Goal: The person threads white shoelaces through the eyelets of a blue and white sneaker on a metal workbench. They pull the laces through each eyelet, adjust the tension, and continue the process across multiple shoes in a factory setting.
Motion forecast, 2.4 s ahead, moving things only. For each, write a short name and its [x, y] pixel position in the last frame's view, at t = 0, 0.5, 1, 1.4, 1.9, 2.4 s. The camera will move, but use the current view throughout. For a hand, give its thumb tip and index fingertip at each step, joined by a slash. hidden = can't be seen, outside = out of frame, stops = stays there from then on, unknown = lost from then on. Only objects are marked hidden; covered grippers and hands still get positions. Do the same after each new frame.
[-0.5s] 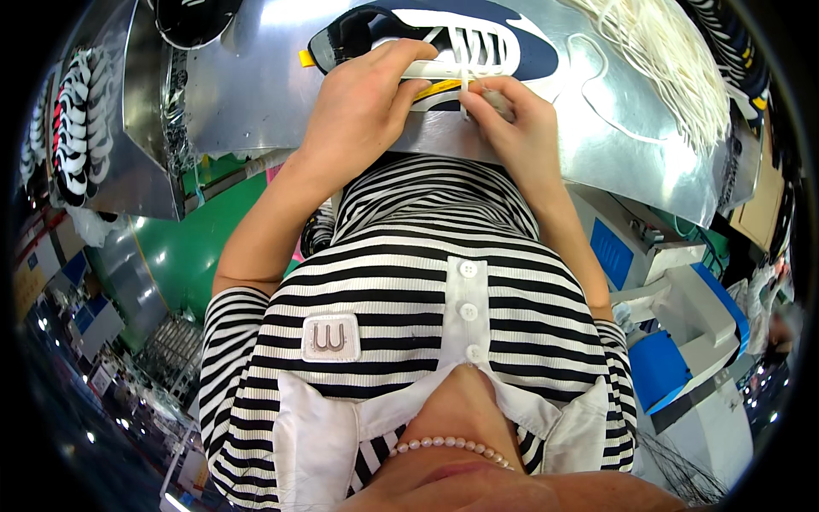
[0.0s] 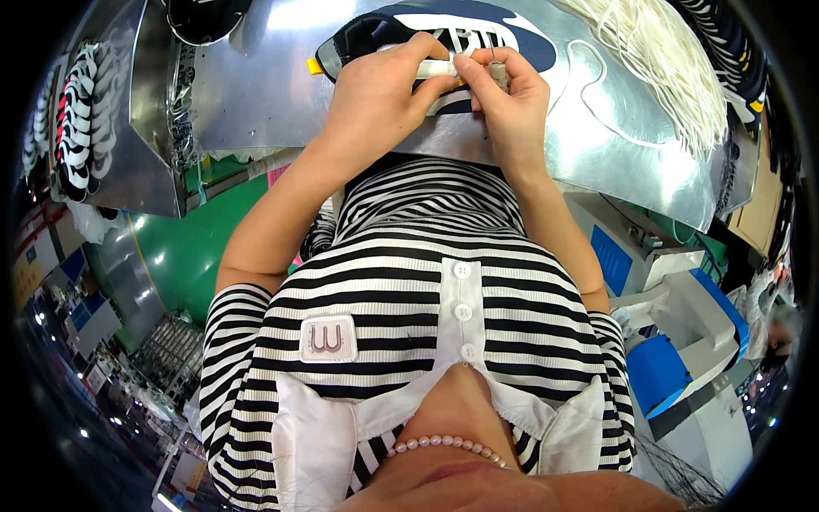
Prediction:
blue and white sneaker upper: [435, 59] [439, 58] [444, 63] [444, 68] [435, 74] [365, 52]
white threaded shoelace: [468, 42] [472, 49] [474, 53] [484, 62] [484, 62] [445, 63]
single white shoelace: [584, 92] [584, 92] [584, 92] [584, 92] [584, 92] [551, 135]
left hand: [448, 81]/[436, 59] [447, 73]/[439, 63] [443, 98]/[450, 72] [441, 103]/[451, 77] [405, 122]/[418, 90] [297, 47]/[325, 13]
right hand: [457, 64]/[463, 62] [476, 102]/[487, 100] [462, 86]/[471, 89] [544, 85]/[537, 71] [522, 39]/[513, 26] [509, 70]/[517, 47]

